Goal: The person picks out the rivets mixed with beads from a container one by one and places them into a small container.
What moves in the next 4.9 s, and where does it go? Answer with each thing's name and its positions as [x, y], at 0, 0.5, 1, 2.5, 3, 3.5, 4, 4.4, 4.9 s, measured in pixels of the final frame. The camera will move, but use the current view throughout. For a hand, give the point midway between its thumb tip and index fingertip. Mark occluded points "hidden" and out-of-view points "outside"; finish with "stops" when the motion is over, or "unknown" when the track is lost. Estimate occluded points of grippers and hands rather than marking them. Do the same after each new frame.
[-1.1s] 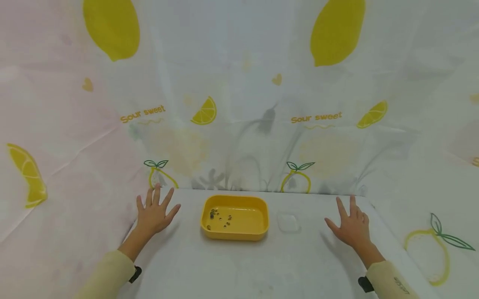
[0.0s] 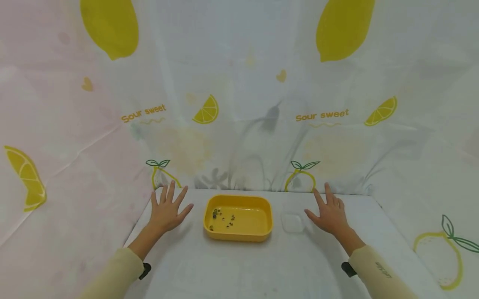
left hand: [184, 197] [195, 200] [213, 211] [215, 216] unknown
right hand: [308, 201] [294, 200] [275, 200] [238, 211] [229, 216] [225, 217] [227, 220] stops

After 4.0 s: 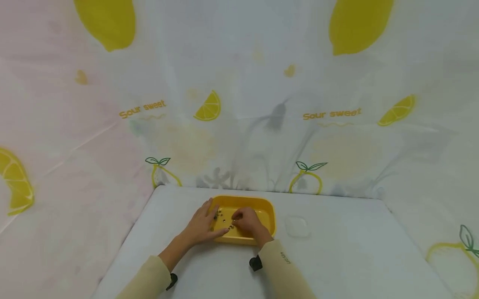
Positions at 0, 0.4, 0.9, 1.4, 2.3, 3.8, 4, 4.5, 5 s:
small metal rivet: hidden hidden hidden [234, 219] [236, 213] [249, 208] [252, 207] [270, 204] [292, 201]
right hand: [228, 222] [228, 222] [230, 223] [230, 221] [234, 216] [245, 207] [248, 204] [265, 202] [288, 201]

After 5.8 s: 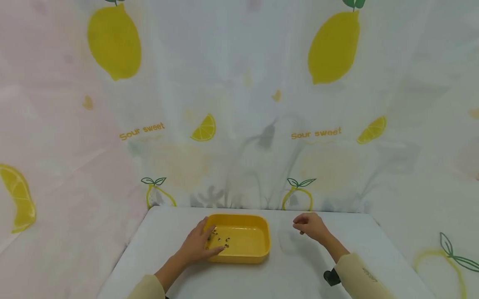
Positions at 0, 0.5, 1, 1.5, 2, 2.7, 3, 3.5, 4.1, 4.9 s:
small metal rivet: [293, 226] [292, 229] [292, 227] [292, 225] [289, 223] [288, 224] [287, 239] stops
right hand: [290, 225] [289, 229] [290, 227] [290, 226] [288, 224] [287, 224] [289, 221] [302, 205] [307, 202] [265, 208]

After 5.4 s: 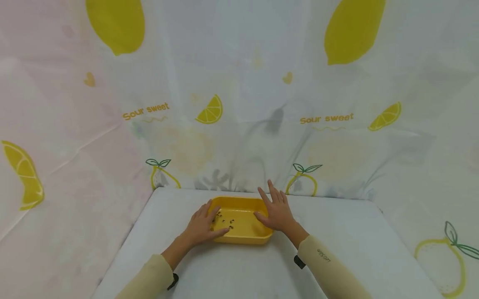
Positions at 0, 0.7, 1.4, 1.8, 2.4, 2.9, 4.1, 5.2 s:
small metal rivet: hidden hidden hidden hidden hidden [230, 222] [231, 215] [243, 207]
right hand: [253, 202] [229, 215] [225, 222] [225, 223] [226, 224] [226, 222] [228, 218] [238, 206]

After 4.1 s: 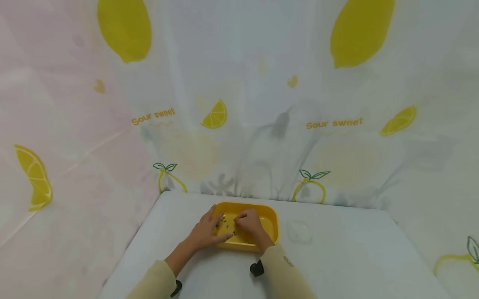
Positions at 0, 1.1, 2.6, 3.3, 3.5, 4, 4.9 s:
small metal rivet: [235, 220] [246, 212] [288, 208] [298, 212] [300, 214] [300, 218] [298, 232]
right hand: [231, 224] [241, 212] [285, 208] [295, 211] [297, 214] [297, 217] [318, 210]

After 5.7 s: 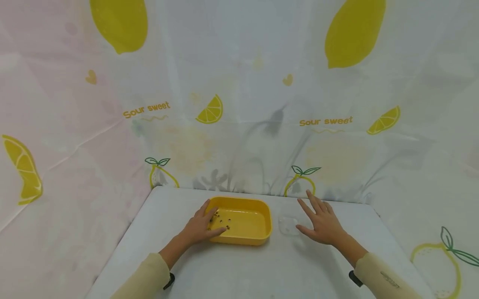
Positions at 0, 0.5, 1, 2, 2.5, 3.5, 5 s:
right hand: [295, 213] [267, 209] [248, 213] [234, 218] [229, 218] [211, 217] [214, 217]

